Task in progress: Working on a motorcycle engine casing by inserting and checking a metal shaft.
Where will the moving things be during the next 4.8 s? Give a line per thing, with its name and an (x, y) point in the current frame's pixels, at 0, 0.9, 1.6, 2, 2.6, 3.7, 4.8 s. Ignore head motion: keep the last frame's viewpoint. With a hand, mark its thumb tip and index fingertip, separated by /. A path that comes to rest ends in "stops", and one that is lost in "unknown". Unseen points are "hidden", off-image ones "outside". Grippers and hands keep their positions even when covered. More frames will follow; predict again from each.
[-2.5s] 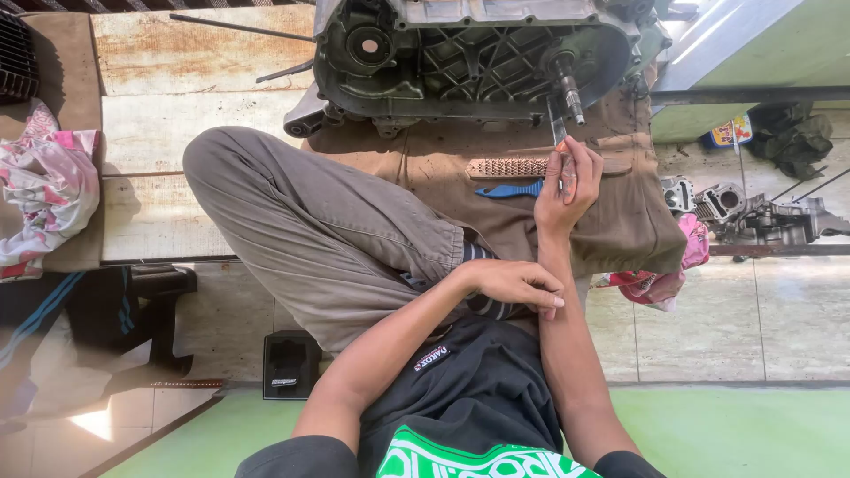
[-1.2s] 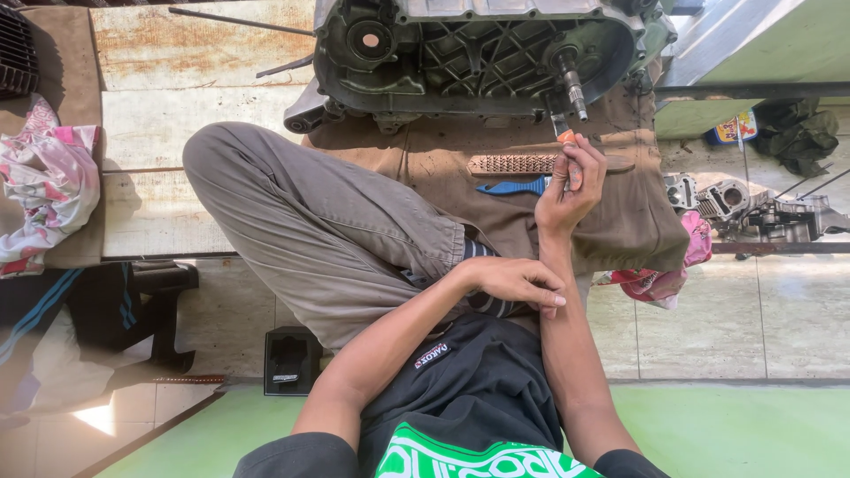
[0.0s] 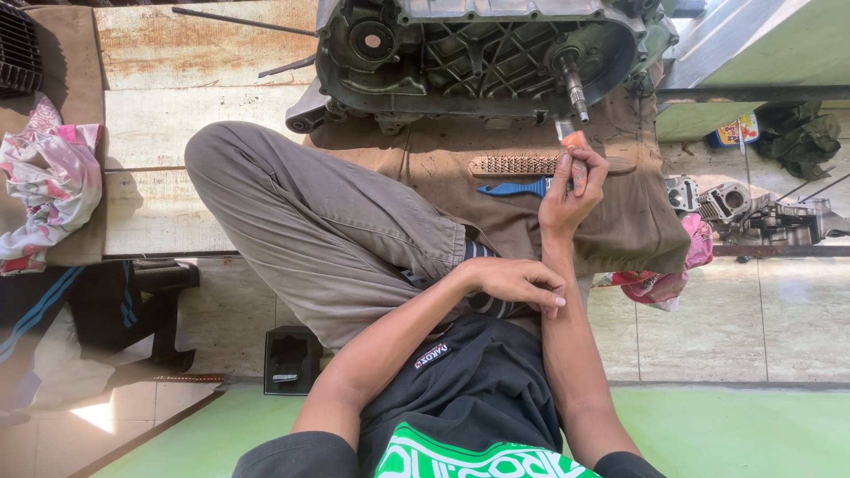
left hand: (560, 302)/(549, 315) (559, 300)/(562, 305) (557, 299)/(578, 292) (557, 298)/(574, 293) (556, 299)/(575, 291) (557, 299)/(567, 300) (557, 299)/(567, 300)

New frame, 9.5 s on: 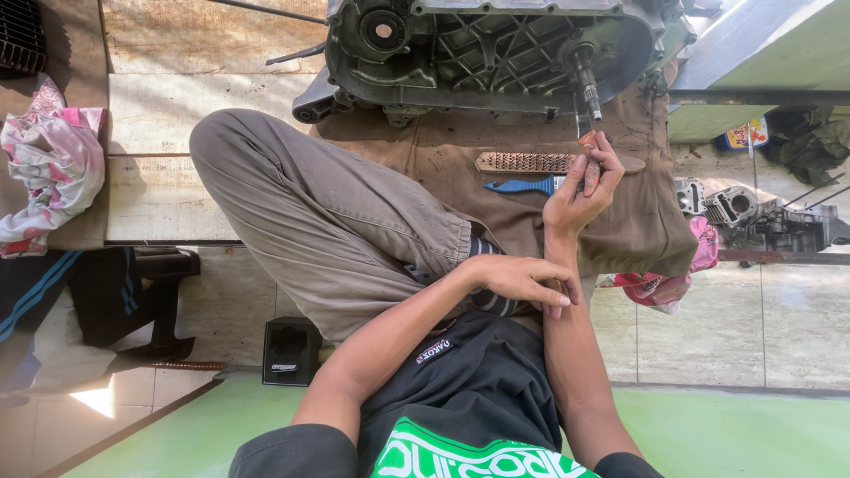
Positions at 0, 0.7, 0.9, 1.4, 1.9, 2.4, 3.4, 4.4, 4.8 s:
left hand: (562, 299)/(575, 298) (562, 299)/(570, 300) (564, 301)/(568, 303) (566, 302)/(568, 304) (567, 302)/(572, 303) (567, 301)/(569, 304) (567, 301)/(570, 304) (573, 283)/(579, 290) (572, 281)/(581, 286)
right hand: (587, 153)/(590, 154) (582, 154)/(585, 153) (573, 154)/(575, 155) (576, 155)/(589, 158) (587, 153)/(596, 155) (587, 154)/(601, 157) (587, 155)/(590, 159) (584, 136)/(583, 152) (573, 132)/(567, 140)

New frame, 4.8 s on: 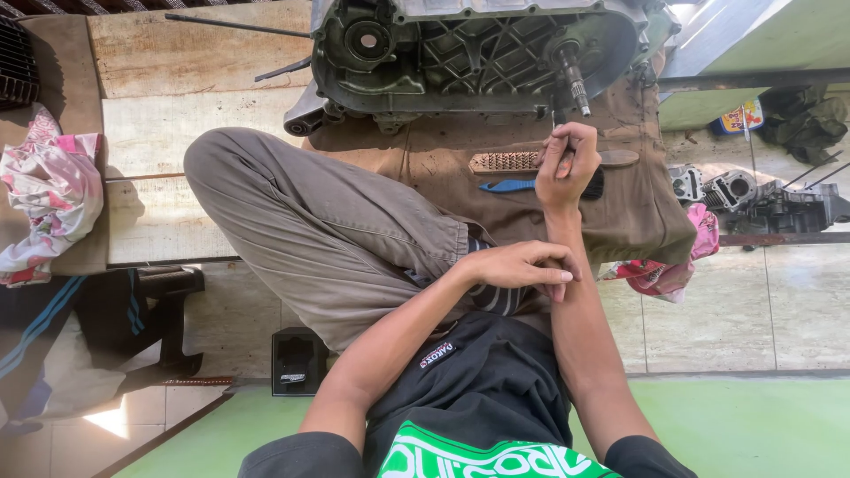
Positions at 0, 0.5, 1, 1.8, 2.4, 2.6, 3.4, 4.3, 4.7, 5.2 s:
orange-handled paintbrush: (556, 135) (554, 133) (559, 130) (558, 124) (554, 129) (551, 128) (564, 125) (555, 131) (558, 130) (584, 154)
left hand: (566, 276)/(576, 280) (563, 273)/(576, 276) (562, 273)/(570, 278) (558, 268)/(568, 277) (558, 267)/(566, 276) (559, 266)/(568, 275) (558, 268)/(570, 274) (560, 265)/(568, 269) (563, 266)/(570, 269) (336, 263)/(343, 246)
right hand: (559, 127)/(553, 136) (550, 131)/(552, 162) (563, 131)/(561, 167) (552, 130)/(551, 167) (549, 131)/(553, 167) (545, 131)/(550, 167) (563, 133)/(562, 166) (543, 136)/(545, 171) (546, 135)/(546, 171) (585, 173)/(574, 201)

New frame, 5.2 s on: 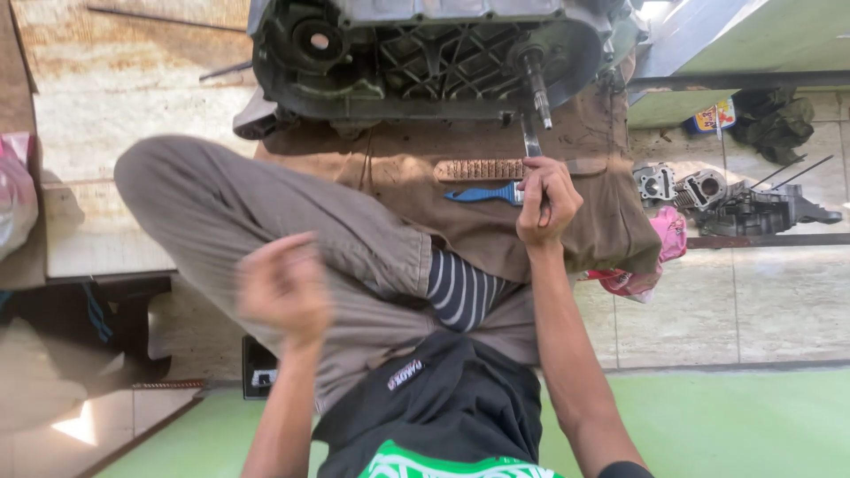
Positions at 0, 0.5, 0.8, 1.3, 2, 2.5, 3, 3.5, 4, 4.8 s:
orange-handled paintbrush: (534, 151) (516, 203) (515, 279) (505, 322) (513, 168) (523, 152) (528, 104) (527, 99) (524, 107) (516, 100)
left hand: (300, 257)/(306, 240) (150, 323)/(145, 315) (164, 309)/(159, 301) (179, 329)/(175, 323) (198, 309)/(194, 306) (181, 275)/(175, 270) (266, 181)/(242, 173) (260, 185)/(242, 179) (260, 189)/(241, 179) (271, 211)/(189, 208)
right hand: (534, 169)/(527, 196) (505, 230)/(509, 220) (500, 308)/(509, 293) (491, 345)/(499, 331) (507, 171)/(511, 176) (522, 151)/(526, 165) (521, 109)/(524, 123) (520, 105)/(519, 120) (517, 109)/(515, 121) (514, 110)/(514, 114)

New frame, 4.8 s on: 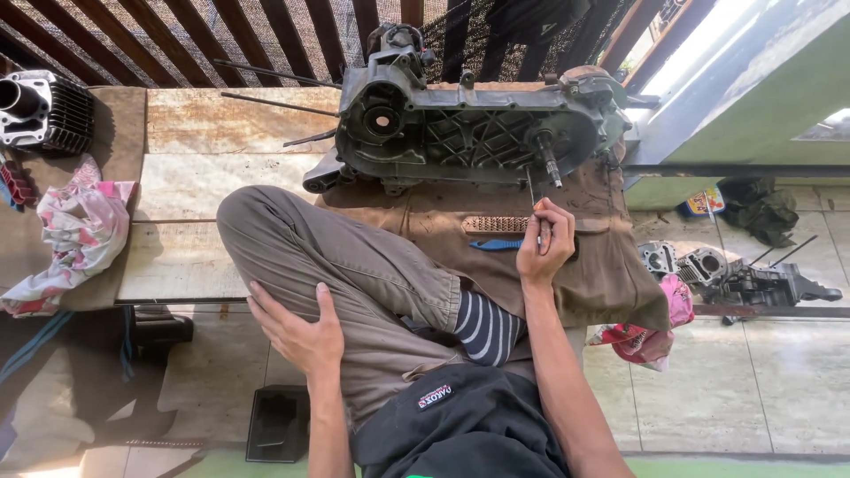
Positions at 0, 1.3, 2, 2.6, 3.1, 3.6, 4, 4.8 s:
left hand: (323, 287)/(256, 282) (321, 290)/(254, 287) (321, 289)/(254, 285) (321, 290)/(253, 285) (344, 351)/(253, 292) (368, 338)/(260, 297) (370, 332)/(256, 294) (377, 330)/(259, 298)
right hand: (535, 212)/(534, 216) (540, 215)/(553, 208) (537, 212)/(536, 209) (534, 216)/(530, 215) stops

